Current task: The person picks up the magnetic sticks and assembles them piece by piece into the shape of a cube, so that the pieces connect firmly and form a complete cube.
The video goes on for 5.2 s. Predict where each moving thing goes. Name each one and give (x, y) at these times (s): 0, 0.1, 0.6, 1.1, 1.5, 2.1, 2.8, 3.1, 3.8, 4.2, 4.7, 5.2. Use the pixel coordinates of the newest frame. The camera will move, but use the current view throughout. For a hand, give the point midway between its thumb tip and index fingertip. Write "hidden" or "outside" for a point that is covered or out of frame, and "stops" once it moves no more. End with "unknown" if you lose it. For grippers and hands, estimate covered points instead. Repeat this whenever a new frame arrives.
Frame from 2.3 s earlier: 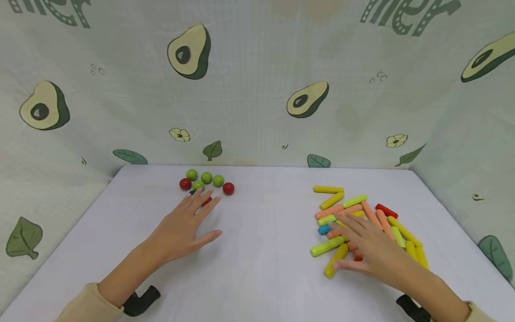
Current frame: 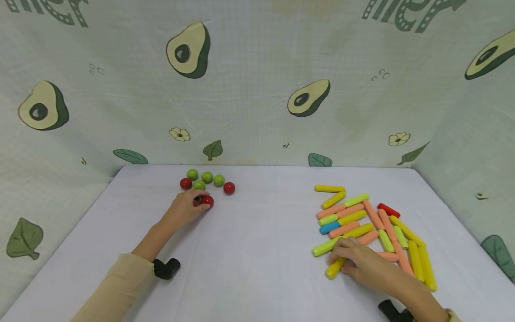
red magnetic ball: (208, 201) (207, 201) (206, 204) (209, 211) (215, 223) (234, 241) (241, 246) (237, 248) (234, 247) stops
yellow magnetic stick: (337, 266) (338, 266) (337, 264) (334, 263) (324, 262) (270, 245) (265, 247) stops
left hand: (207, 204) (207, 204) (205, 206) (209, 213) (216, 226) (238, 245) (248, 253) stops
right hand: (340, 272) (340, 272) (338, 271) (335, 271) (322, 270) (271, 251) (268, 254) (264, 256) (272, 235) (257, 194) (235, 184) (229, 189)

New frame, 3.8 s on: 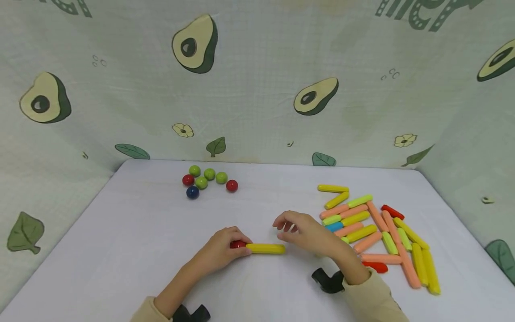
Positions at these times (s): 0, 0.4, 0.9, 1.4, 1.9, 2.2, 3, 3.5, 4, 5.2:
red magnetic ball: (232, 186) (232, 186) (232, 186) (232, 186) (233, 188) (245, 189) (278, 226) (295, 240) (296, 245) (294, 248)
right hand: (276, 235) (261, 193) (238, 182) (232, 186) (235, 188) (246, 191) (280, 229) (298, 244) (300, 249) (296, 253)

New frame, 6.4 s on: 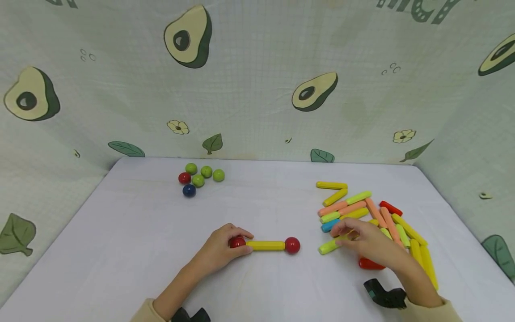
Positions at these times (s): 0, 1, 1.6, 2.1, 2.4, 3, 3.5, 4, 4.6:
red magnetic ball: (237, 242) (238, 243) (237, 243) (238, 243) (239, 245) (242, 253) (243, 259) stops
yellow magnetic stick: (266, 246) (266, 246) (265, 246) (265, 248) (267, 250) (271, 258) (273, 265) stops
red magnetic ball: (292, 245) (292, 245) (292, 245) (293, 250) (294, 252) (299, 261) (300, 265) stops
lime green magnetic stick: (332, 245) (336, 246) (338, 240) (328, 229) (321, 225) (303, 231) (299, 236) stops
left hand: (254, 249) (250, 251) (250, 252) (251, 252) (252, 254) (254, 260) (255, 267) (256, 269) (246, 241)
right hand: (337, 241) (339, 252) (338, 245) (331, 236) (323, 228) (305, 234) (303, 242) stops

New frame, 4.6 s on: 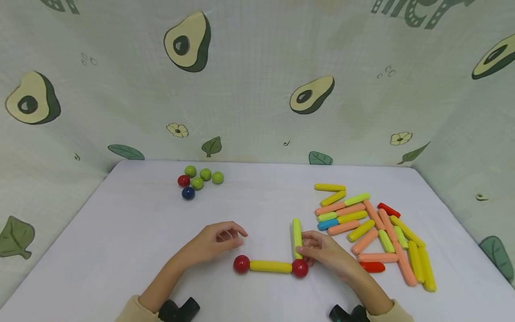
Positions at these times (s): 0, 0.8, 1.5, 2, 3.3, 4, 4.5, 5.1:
red magnetic ball: (241, 264) (241, 264) (241, 264) (241, 264) (241, 264) (242, 278) (245, 285) (245, 281)
yellow magnetic stick: (271, 267) (271, 267) (271, 267) (271, 267) (271, 267) (272, 273) stops
green magnetic ball: (197, 183) (197, 183) (202, 184) (206, 186) (253, 185) (281, 209) (283, 214) (285, 216)
left hand: (244, 243) (188, 178) (198, 180) (204, 185) (254, 185) (284, 210) (286, 216) (273, 208)

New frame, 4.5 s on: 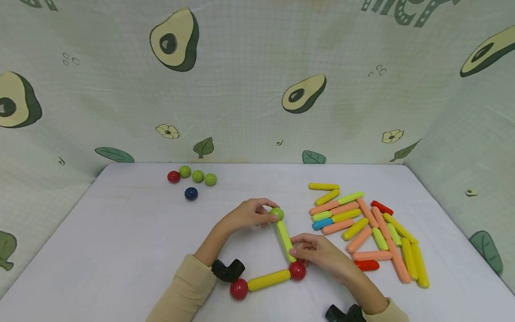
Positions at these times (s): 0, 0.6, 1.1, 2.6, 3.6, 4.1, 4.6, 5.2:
red magnetic ball: (239, 289) (239, 285) (237, 279) (224, 233) (230, 216) stops
yellow magnetic stick: (269, 280) (269, 278) (268, 275) (241, 253) (234, 239) stops
red magnetic ball: (298, 271) (299, 271) (298, 270) (261, 275) (241, 266) stops
lime green magnetic stick: (286, 241) (287, 242) (289, 242) (279, 254) (267, 261) stops
green magnetic ball: (277, 215) (280, 217) (282, 218) (297, 235) (295, 250) stops
left hand: (280, 216) (267, 209) (235, 268) (226, 235) (230, 217) stops
right hand: (291, 251) (293, 251) (294, 252) (277, 265) (274, 269) (326, 227) (341, 222) (343, 234)

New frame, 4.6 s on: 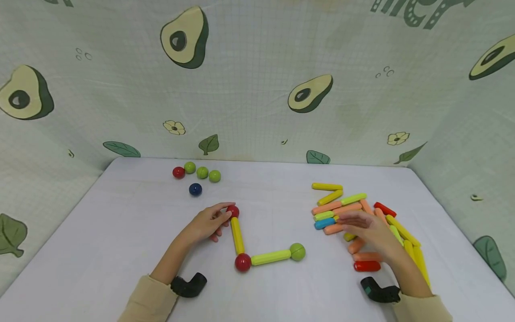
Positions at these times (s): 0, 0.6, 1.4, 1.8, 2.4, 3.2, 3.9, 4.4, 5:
red magnetic ball: (233, 212) (233, 212) (233, 212) (233, 213) (233, 212) (233, 214) (234, 223) stops
yellow magnetic stick: (237, 236) (237, 236) (237, 235) (237, 236) (238, 235) (233, 238) (234, 250) stops
red magnetic ball: (243, 262) (243, 262) (242, 262) (243, 263) (243, 262) (232, 267) (235, 281) stops
lime green magnetic stick: (271, 257) (271, 257) (270, 257) (271, 257) (271, 257) (262, 266) (266, 278) stops
green magnetic ball: (298, 251) (297, 252) (297, 252) (298, 252) (298, 252) (291, 266) (295, 275) stops
salmon pink magnetic stick: (337, 228) (345, 233) (346, 231) (339, 223) (312, 228) (294, 235) (289, 242) stops
left hand: (233, 214) (233, 214) (233, 213) (233, 214) (233, 214) (233, 216) (234, 226) (232, 226) (216, 197)
right hand: (344, 222) (345, 234) (344, 234) (338, 227) (312, 224) (292, 246) (290, 258) stops

